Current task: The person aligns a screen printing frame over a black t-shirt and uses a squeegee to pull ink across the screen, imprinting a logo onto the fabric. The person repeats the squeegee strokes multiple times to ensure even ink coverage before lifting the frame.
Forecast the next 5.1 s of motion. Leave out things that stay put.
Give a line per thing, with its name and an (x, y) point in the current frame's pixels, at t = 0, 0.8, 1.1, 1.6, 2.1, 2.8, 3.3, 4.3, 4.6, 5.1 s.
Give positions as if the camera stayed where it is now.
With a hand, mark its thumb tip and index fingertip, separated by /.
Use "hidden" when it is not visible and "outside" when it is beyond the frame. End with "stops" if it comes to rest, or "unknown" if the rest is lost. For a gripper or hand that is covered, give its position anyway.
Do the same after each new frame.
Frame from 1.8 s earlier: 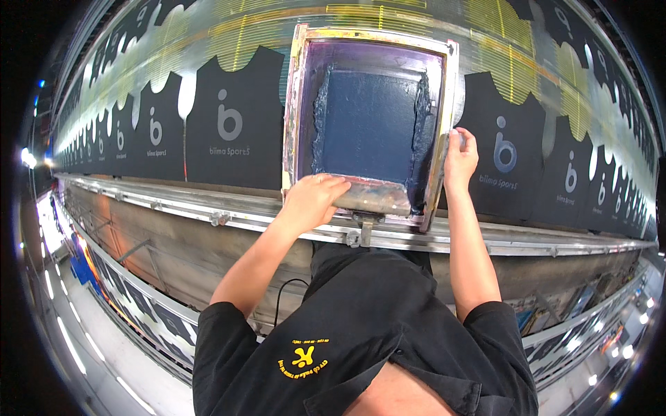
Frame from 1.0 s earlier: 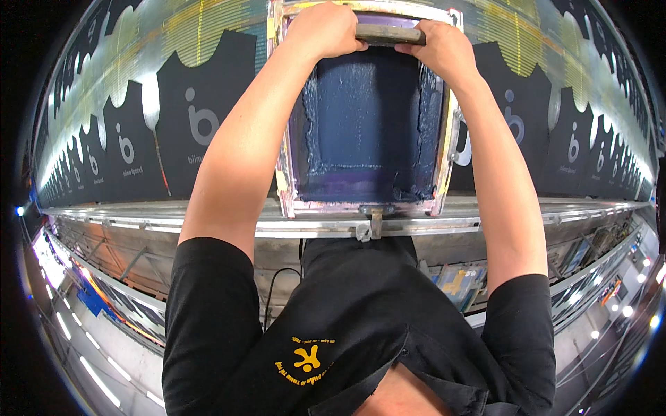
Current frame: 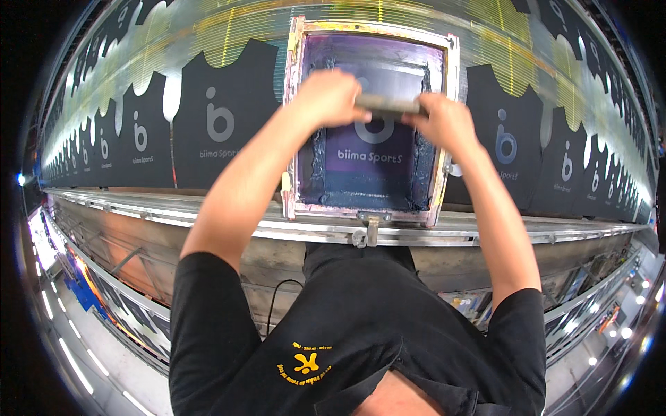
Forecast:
screen printing frame with purple mesh: (369, 125) (369, 125) (369, 125) (369, 125) (369, 125) (374, 121) (274, 114) (215, 121) stops
ink-stained squeegee: (380, 104) (377, 124) (380, 70) (383, 169) (387, 106) (371, 184) (267, 190) (221, 65) (223, 125) (221, 212)
left hand: (364, 120)/(346, 104) (360, 141)/(344, 125) (365, 83)/(351, 72) (374, 186)/(356, 168) (372, 122)/(362, 102) (340, 198)/(353, 179) (244, 200)/(250, 180) (213, 76)/(208, 70) (211, 132)/(207, 127) (204, 219)/(208, 203)
right hand: (406, 119)/(422, 111) (396, 137)/(417, 127) (395, 81)/(416, 71) (396, 184)/(417, 174) (474, 126)/(476, 129) (470, 110)/(469, 111) (370, 101)/(372, 99) (236, 68)/(253, 55) (240, 130)/(242, 117) (242, 224)/(234, 209)

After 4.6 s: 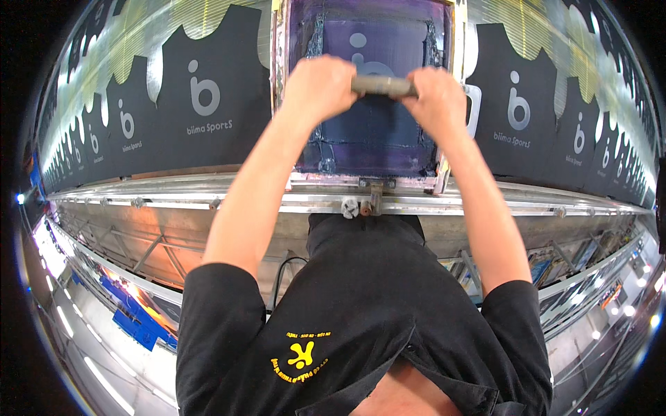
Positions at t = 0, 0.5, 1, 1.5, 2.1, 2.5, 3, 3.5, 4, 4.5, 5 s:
screen printing frame with purple mesh: (369, 81) (369, 81) (369, 81) (369, 81) (369, 81) (369, 81) (370, 81) (368, 77) (242, 80) (225, 88) (220, 94)
ink-stained squeegee: (377, 85) (373, 193) (378, 14) (375, 109) (368, 143) (364, 135) (376, 13) (366, 166) (192, 134) (141, 127) (163, 75)
left hand: (355, 91)/(345, 84) (340, 203)/(347, 182) (363, 27)/(342, 15) (356, 124)/(337, 108) (355, 149)/(336, 138) (355, 153)/(334, 131) (362, 24)/(348, 13) (338, 184)/(344, 161) (192, 157)/(186, 149) (145, 145)/(147, 147) (169, 92)/(164, 99)
right hand: (401, 95)/(411, 81) (402, 206)/(403, 190) (397, 26)/(416, 18) (394, 120)/(413, 108) (385, 153)/(403, 143) (384, 124)/(399, 120) (465, 85)/(462, 87) (480, 67)/(478, 65) (334, 58)/(340, 55) (293, 68)/(307, 63) (283, 69)/(303, 61)

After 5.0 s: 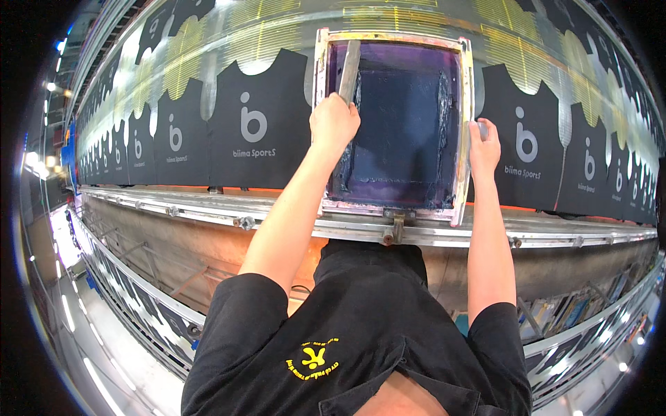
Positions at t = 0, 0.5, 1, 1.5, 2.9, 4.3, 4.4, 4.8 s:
ink-stained squeegee: (347, 83) (404, 67) (401, 62) (394, 190) (403, 103) (402, 63) (401, 67) (391, 194)
left hand: (353, 105)/(337, 110) (384, 74)/(382, 65) (385, 73)/(366, 63) (366, 199)/(365, 182) (383, 117)/(366, 106) (383, 73)/(374, 62) (383, 78)/(379, 67) (361, 205)/(376, 187)
right hand: (471, 123)/(479, 120) (472, 127)/(480, 125) (417, 72)/(430, 64) (418, 205)/(420, 189) (422, 116)/(437, 105) (481, 122)/(480, 128) (486, 117)/(484, 123) (488, 105)/(486, 107)

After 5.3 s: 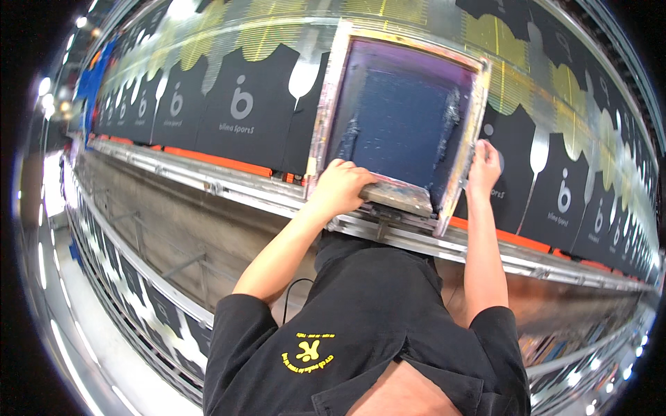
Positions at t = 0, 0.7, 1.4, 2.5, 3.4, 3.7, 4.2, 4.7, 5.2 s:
screen printing frame with purple mesh: (401, 125) (366, 126) (359, 119) (359, 119) (359, 119) (359, 119) (359, 119) (358, 117) (318, 103)
ink-stained squeegee: (389, 193) (381, 70) (367, 122) (377, 90) (371, 124) (357, 166) (373, 91) (364, 118) (307, 169)
left hand: (359, 197)/(372, 181) (360, 74)/(357, 64) (349, 124)/(340, 119) (360, 95)/(350, 86) (355, 129)/(344, 119) (342, 178)/(332, 160) (357, 98)/(353, 84) (348, 124)/(349, 111) (287, 174)/(293, 160)
right hand: (479, 143)/(479, 142) (443, 139)/(449, 138) (381, 132)/(391, 123) (389, 102)/(402, 92) (380, 133)/(397, 124) (362, 178)/(387, 171) (461, 134)/(461, 145) (457, 117)/(456, 127) (423, 104)/(424, 106)

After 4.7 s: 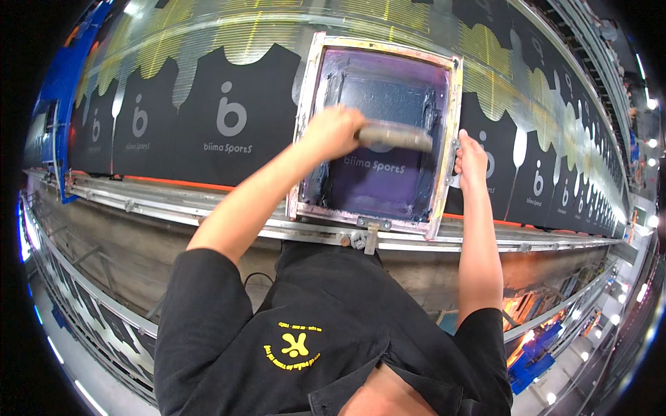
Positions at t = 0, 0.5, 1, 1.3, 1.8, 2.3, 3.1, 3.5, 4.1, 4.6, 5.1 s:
screen printing frame with purple mesh: (378, 135) (332, 120) (241, 111) (233, 110) (273, 127) (356, 286) (353, 337) (355, 339) (353, 335) (350, 336) (351, 341)
ink-stained squeegee: (382, 135) (328, 193) (229, 192) (199, 132) (226, 136) (294, 273) (310, 358) (308, 361) (308, 361) (307, 360) (302, 366)
left hand: (365, 142)/(365, 128) (303, 200)/(310, 184) (211, 199)/(211, 183) (186, 150)/(181, 146) (197, 131)/(220, 129) (278, 276)/(302, 269) (296, 365)/(309, 343) (291, 365)/(305, 343) (286, 362)/(301, 341) (288, 359)/(305, 342) (280, 366)/(297, 347)
right hand: (462, 131)/(457, 137) (434, 119)/(431, 120) (334, 114)/(338, 112) (331, 113)/(334, 114) (407, 183)/(408, 180) (391, 344)/(396, 338) (362, 380)/(369, 375) (362, 381)/(369, 376) (362, 381)/(369, 376) (356, 386)/(362, 382) (357, 386)/(361, 381)

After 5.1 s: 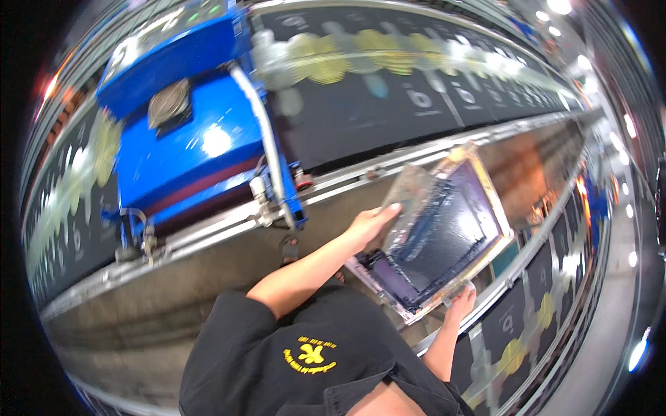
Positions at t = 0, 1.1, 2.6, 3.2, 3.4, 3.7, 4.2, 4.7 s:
screen printing frame with purple mesh: (432, 237) (433, 238) (210, 165) (147, 173) (160, 162) (187, 166) (193, 176) (199, 182)
ink-stained squeegee: (410, 210) (426, 227) (149, 205) (102, 255) (113, 216) (143, 185) (147, 187) (185, 148)
left hand: (396, 205)/(397, 213) (414, 228)/(407, 225) (135, 219)/(154, 209) (92, 258)/(102, 247) (102, 215)/(112, 211) (131, 186)/(143, 183) (136, 190)/(147, 191) (180, 154)/(175, 151)
right hand: (469, 287)/(469, 285) (469, 284)/(468, 280) (300, 159)/(295, 153) (186, 141)/(187, 138) (203, 124)/(207, 123) (226, 119)/(230, 119) (232, 146)/(239, 143) (233, 154)/(244, 147)

